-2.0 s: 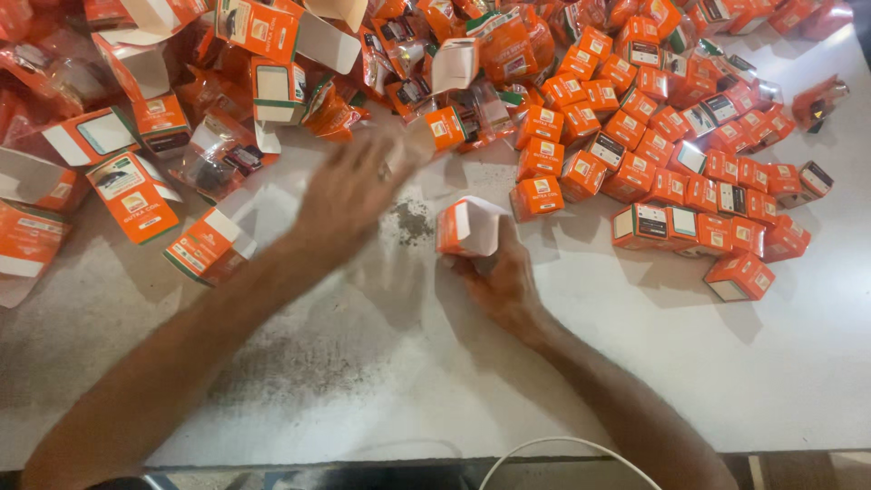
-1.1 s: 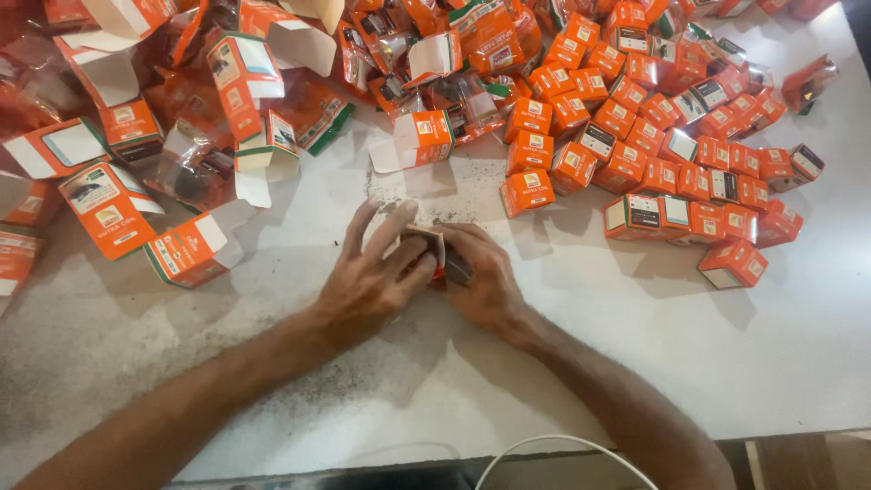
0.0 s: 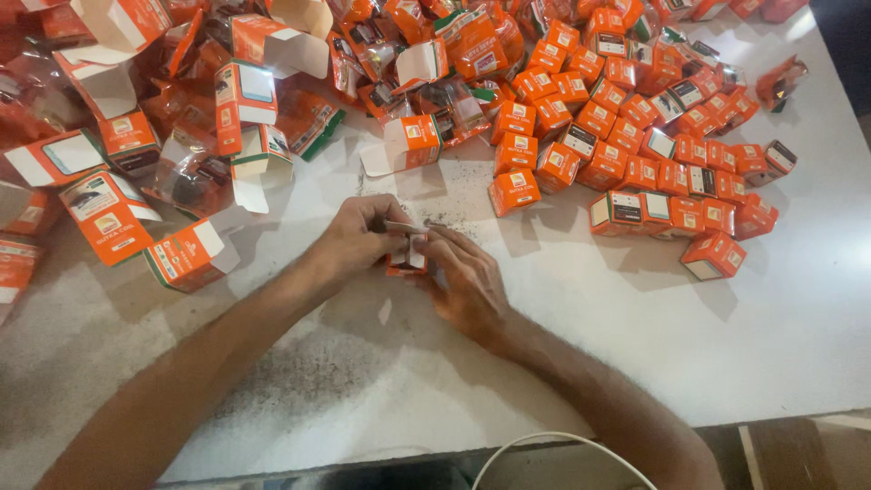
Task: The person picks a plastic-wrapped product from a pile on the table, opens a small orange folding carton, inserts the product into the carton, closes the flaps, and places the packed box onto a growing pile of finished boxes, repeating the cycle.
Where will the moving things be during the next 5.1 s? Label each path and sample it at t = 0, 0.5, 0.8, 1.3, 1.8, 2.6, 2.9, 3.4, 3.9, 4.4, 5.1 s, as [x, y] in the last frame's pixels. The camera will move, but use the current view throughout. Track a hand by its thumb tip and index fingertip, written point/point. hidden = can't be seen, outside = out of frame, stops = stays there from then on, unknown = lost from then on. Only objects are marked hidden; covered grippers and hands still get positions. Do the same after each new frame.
small orange carton: [410, 143] [410, 143] [410, 143] [429, 145] [509, 179] [441, 233] [444, 244] [430, 238] [423, 234] [425, 239] [434, 238]
orange plastic-wrapped product: hidden hidden hidden hidden hidden [395, 159] [441, 252] [429, 243] hidden hidden hidden
left hand: [413, 241]/[412, 236] [408, 269]/[412, 249] [405, 290]/[399, 270] [422, 184]/[425, 133] [481, 197]/[512, 169] [386, 180]/[383, 157] [423, 261]/[422, 255] [415, 231]/[408, 197] [414, 243]/[419, 226] [412, 234]/[424, 217] [420, 275]/[417, 255]
right hand: [413, 277]/[419, 240] [420, 273]/[443, 235] [413, 277]/[432, 224] [501, 195]/[536, 146] [492, 213]/[495, 179] [432, 265]/[447, 229] [434, 269]/[442, 233] [420, 278]/[433, 234] [431, 269]/[425, 223] [425, 262]/[431, 232] [427, 265]/[444, 209]

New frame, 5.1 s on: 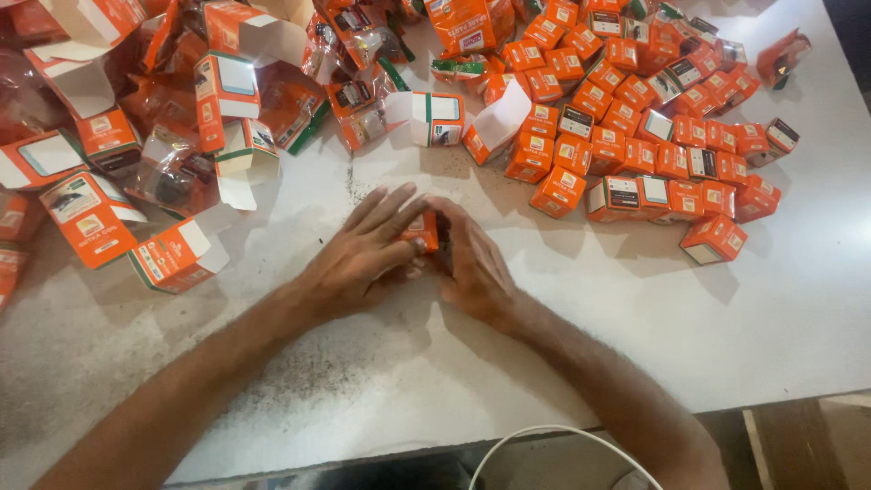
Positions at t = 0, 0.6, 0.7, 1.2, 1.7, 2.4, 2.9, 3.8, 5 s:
small orange carton: [495, 127] [521, 110] [510, 123] [426, 211] [446, 245] [430, 235] [406, 229] [412, 232] hidden
small orange carton: [433, 118] [433, 118] [433, 118] [433, 118] [433, 118] [433, 118] [433, 118] [433, 118] [471, 187]
orange plastic-wrapped product: [362, 109] [362, 109] [362, 109] [372, 99] [418, 259] [419, 240] hidden hidden hidden
left hand: [415, 269]/[412, 249] [402, 237]/[402, 207] [397, 233]/[398, 204] [403, 132]/[393, 98] [413, 263]/[410, 249] [422, 236]/[415, 224] [402, 232]/[390, 202] [405, 250]/[417, 221] [453, 248]/[473, 175]
right hand: [422, 258]/[438, 200] [501, 159]/[535, 108] [501, 148]/[525, 117] [431, 240]/[435, 202] [424, 264]/[427, 227] [424, 269]/[434, 210] [418, 265]/[440, 217] [423, 257]/[437, 231] [466, 199]/[486, 153]

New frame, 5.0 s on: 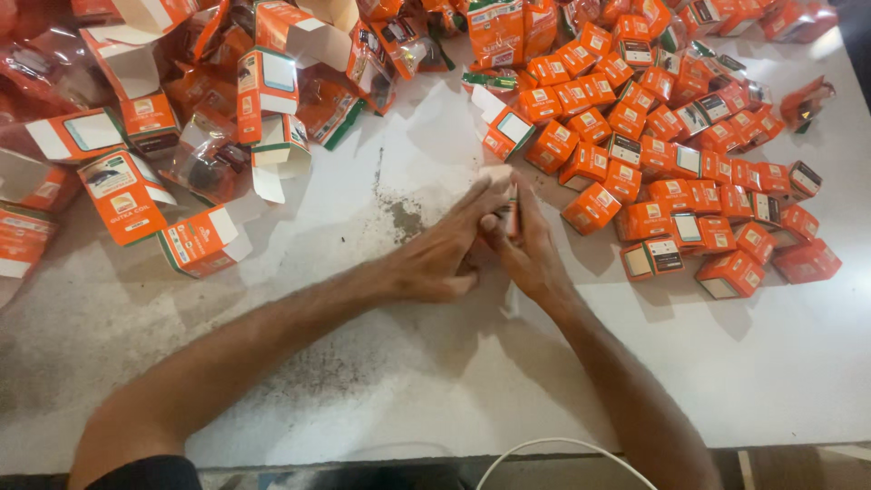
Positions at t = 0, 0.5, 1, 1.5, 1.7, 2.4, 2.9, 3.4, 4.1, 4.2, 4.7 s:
small orange carton: [501, 204] [455, 234] [466, 245] [467, 247] [453, 243] [439, 247] [442, 250] [442, 249] hidden hidden hidden
small orange carton: [506, 131] [506, 131] [506, 131] [506, 131] [506, 131] [506, 131] [506, 131] [506, 131] [497, 123] [489, 131] [454, 233]
orange plastic-wrapped product: [329, 112] [350, 123] [432, 255] [456, 244] [446, 241] hidden hidden hidden hidden hidden hidden
orange plastic-wrapped product: [372, 68] [372, 68] [372, 68] [372, 68] [372, 68] [372, 68] [372, 68] [372, 68] [372, 68] [368, 57] [417, 163]
left hand: [468, 262]/[496, 191] [332, 137]/[344, 105] [436, 264]/[421, 244] [448, 264]/[442, 248] [442, 245]/[426, 211] [422, 235]/[428, 235] [423, 278]/[441, 243] [423, 274]/[434, 258] [416, 161]/[428, 124] [394, 122]/[407, 56] [405, 187]/[421, 155]
right hand: [486, 214]/[509, 171] [444, 257]/[481, 192] [448, 272]/[461, 229] [443, 279]/[461, 240] [440, 278]/[459, 237] [440, 275]/[444, 242] [439, 276]/[461, 235] [440, 276]/[467, 233] [483, 150]/[523, 95] [485, 151]/[504, 104] [443, 261]/[459, 226]

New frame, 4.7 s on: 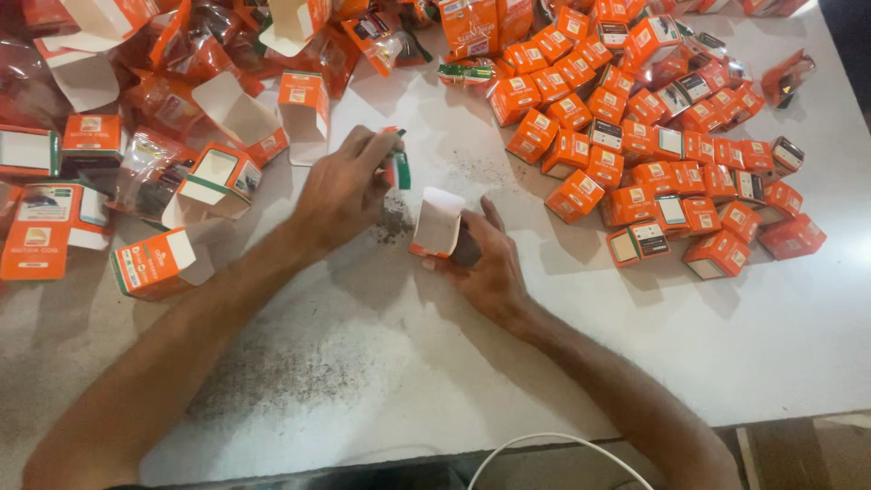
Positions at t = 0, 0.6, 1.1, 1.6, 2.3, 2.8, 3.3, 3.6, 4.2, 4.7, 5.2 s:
small orange carton: [440, 229] [431, 236] [419, 229] [415, 235] [425, 238] [439, 213] [520, 156] stops
small orange carton: [303, 109] [303, 109] [303, 109] [303, 109] [303, 109] [303, 109] [457, 186] [463, 196] [445, 238] [436, 232] [417, 225]
orange plastic-wrapped product: [395, 159] [428, 243] [420, 235] hidden hidden hidden hidden hidden hidden hidden hidden
orange plastic-wrapped product: [382, 38] [382, 38] [382, 38] [382, 38] [382, 38] [382, 38] [382, 38] [391, 100] [412, 248] [433, 233] hidden
left hand: [387, 184]/[401, 151] [422, 260]/[426, 239] [421, 227]/[423, 217] [408, 223]/[412, 223] [414, 257]/[419, 238] [394, 247]/[409, 213] [436, 178]/[433, 154] [431, 59]/[432, 7] [392, 242]/[399, 233] [430, 245]/[430, 230] [420, 223]/[412, 211]
right hand: [430, 257]/[444, 221] [421, 268]/[425, 221] [421, 267]/[444, 214] [424, 270]/[425, 229] [427, 261]/[449, 222] [442, 235]/[442, 194] [436, 237]/[480, 164] [441, 230]/[467, 182] [427, 263]/[440, 231] [428, 267]/[435, 221] [424, 259]/[433, 216]

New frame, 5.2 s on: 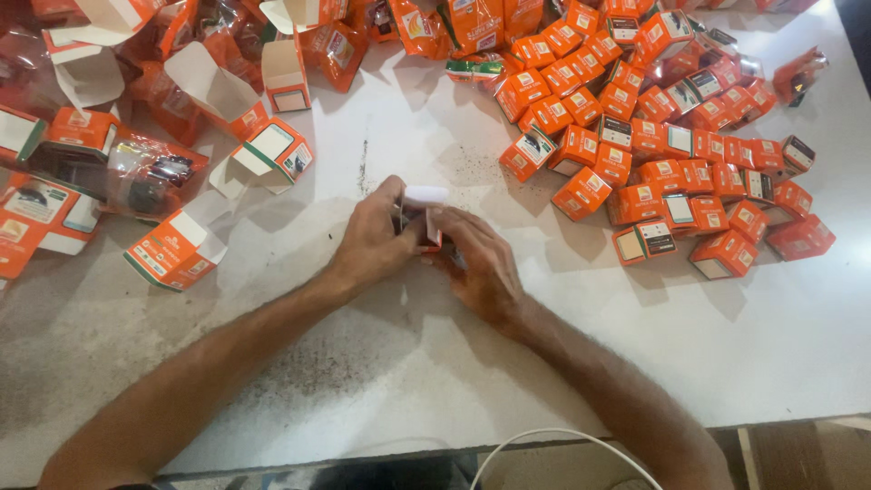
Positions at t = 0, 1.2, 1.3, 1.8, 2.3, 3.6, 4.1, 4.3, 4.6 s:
small orange carton: [422, 222] [431, 230] [428, 230] [479, 139] stops
small orange carton: [274, 152] [274, 152] [274, 152] [343, 203] [408, 227] [411, 229] [405, 225] [407, 227] [416, 234]
orange plastic-wrapped product: [151, 177] [151, 177] [151, 177] [151, 177] [193, 159] [406, 226] hidden hidden hidden
left hand: [425, 219]/[417, 207] [424, 256]/[427, 235] [419, 264]/[424, 242] [325, 214]/[327, 179] [218, 172]/[183, 154] [408, 224]/[381, 199] [399, 234]/[405, 216] [398, 214]/[401, 219] [404, 223]/[413, 203]
right hand: [428, 255]/[438, 213] [430, 256]/[456, 207] [428, 255]/[446, 210] [417, 243]/[441, 180] [412, 259]/[418, 212] [413, 266]/[419, 213] [424, 260]/[415, 212] [424, 260]/[412, 221] [422, 257]/[426, 225]

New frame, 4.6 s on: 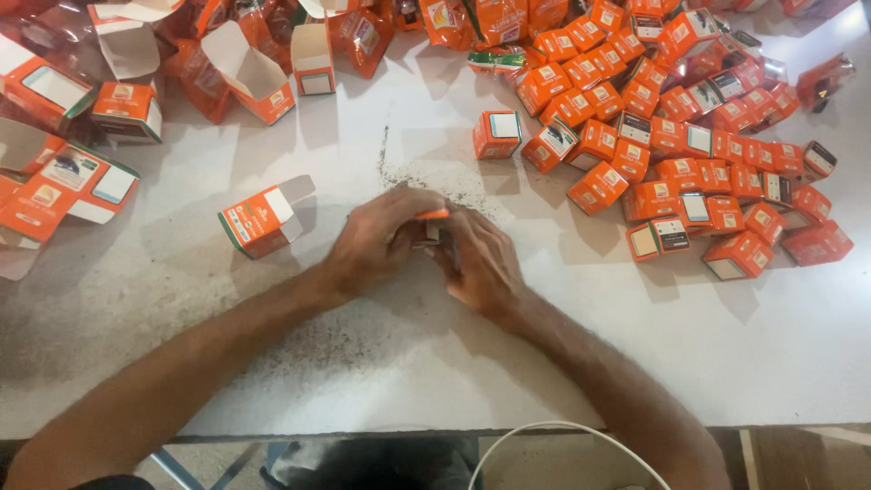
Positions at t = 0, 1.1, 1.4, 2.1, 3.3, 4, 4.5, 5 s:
small orange carton: [260, 222] [259, 219] [394, 210] [400, 215] [411, 214] [404, 214] stops
left hand: [418, 217]/[428, 197] [286, 234]/[249, 181] [348, 220]/[351, 188] [205, 117]/[227, 27] [394, 226]/[406, 191] [401, 216]/[400, 198] [401, 215]/[391, 203] [398, 212]/[404, 200]
right hand: [434, 251]/[440, 219] [475, 141]/[511, 87] [382, 247]/[402, 189] [397, 246]/[412, 202] [415, 254]/[421, 211] [409, 258]/[430, 201] [415, 253]/[421, 207] [417, 247]/[413, 213]

